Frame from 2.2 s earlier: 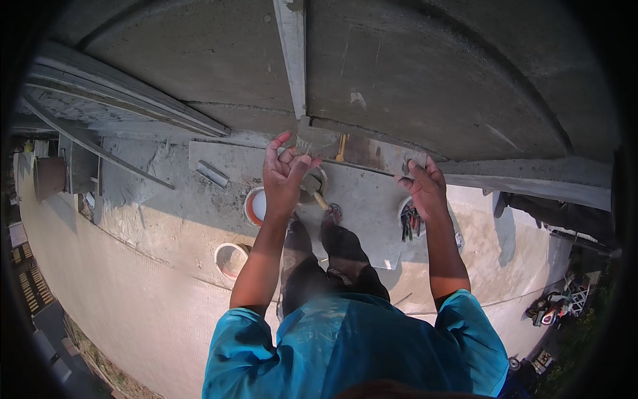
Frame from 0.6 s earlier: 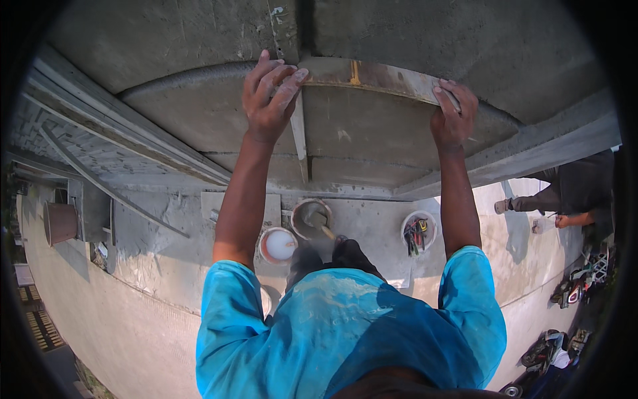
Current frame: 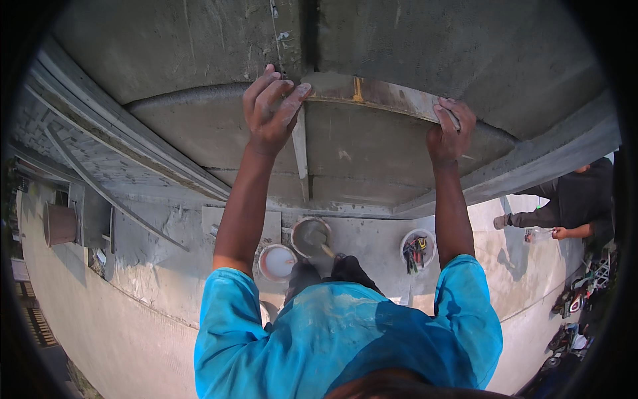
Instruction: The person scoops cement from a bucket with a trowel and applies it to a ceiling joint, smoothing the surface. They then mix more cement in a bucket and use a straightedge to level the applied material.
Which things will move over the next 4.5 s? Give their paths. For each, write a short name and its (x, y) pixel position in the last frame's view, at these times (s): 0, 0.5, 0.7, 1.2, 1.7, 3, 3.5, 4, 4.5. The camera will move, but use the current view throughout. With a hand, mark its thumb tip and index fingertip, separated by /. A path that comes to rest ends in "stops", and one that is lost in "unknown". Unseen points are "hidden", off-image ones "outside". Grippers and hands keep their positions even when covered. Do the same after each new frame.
flat straightedge board with yellow mark: (379, 94) (383, 85) (384, 86) (390, 61) outside hidden hidden hidden (326, 208)
left hand: (302, 87)/(305, 87) (305, 79)/(309, 78) (305, 77)/(310, 78) (303, 51)/(304, 51) outside unknown
right hand: (440, 116)/(434, 106) (448, 105)/(444, 97) (447, 106)/(444, 99) (457, 90)/(456, 81) (497, 41)/(498, 28) unknown

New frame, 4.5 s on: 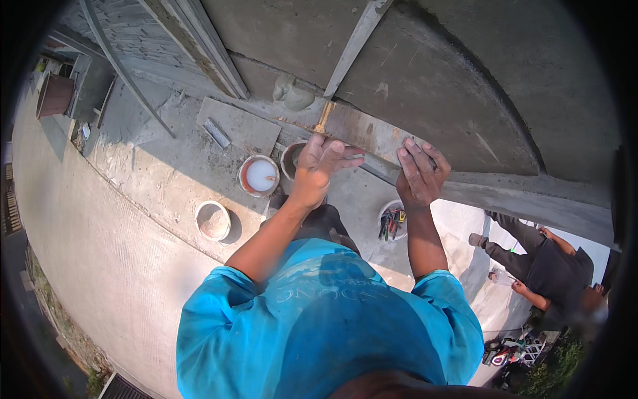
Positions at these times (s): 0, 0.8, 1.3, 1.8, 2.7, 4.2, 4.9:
flat straightedge board with yellow mark: (351, 126) (288, 186) (295, 189) (285, 179) (283, 177) (337, 145) (341, 140)
left hand: (336, 142)/(337, 128) (289, 184)/(286, 186) (297, 181)/(293, 186) (286, 181)/(283, 181) (284, 174)/(284, 172) (315, 137)/(312, 135) (320, 131)/(317, 130)
right hand: (403, 155)/(398, 149) (310, 187)/(319, 181) (309, 189)/(314, 187) (310, 189)/(316, 181) (311, 191)/(315, 183) (352, 154)/(356, 153) (359, 151)/(362, 149)

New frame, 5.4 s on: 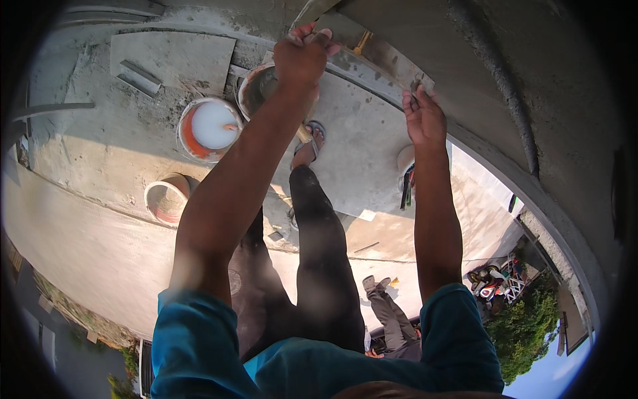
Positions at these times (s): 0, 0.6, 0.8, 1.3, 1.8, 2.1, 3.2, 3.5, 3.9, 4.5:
flat straightedge board with yellow mark: (379, 56) (420, 55) (428, 55) (443, 134) hidden hidden hidden hidden hidden hidden
left hand: (327, 31)/(316, 29) (363, 17)/(336, 11) (373, 15)/(336, 6) (388, 112)/(339, 70) unknown
right hand: (418, 86)/(424, 82) (467, 104)/(471, 97) (474, 108)/(476, 103) (472, 185)/(486, 164) unknown

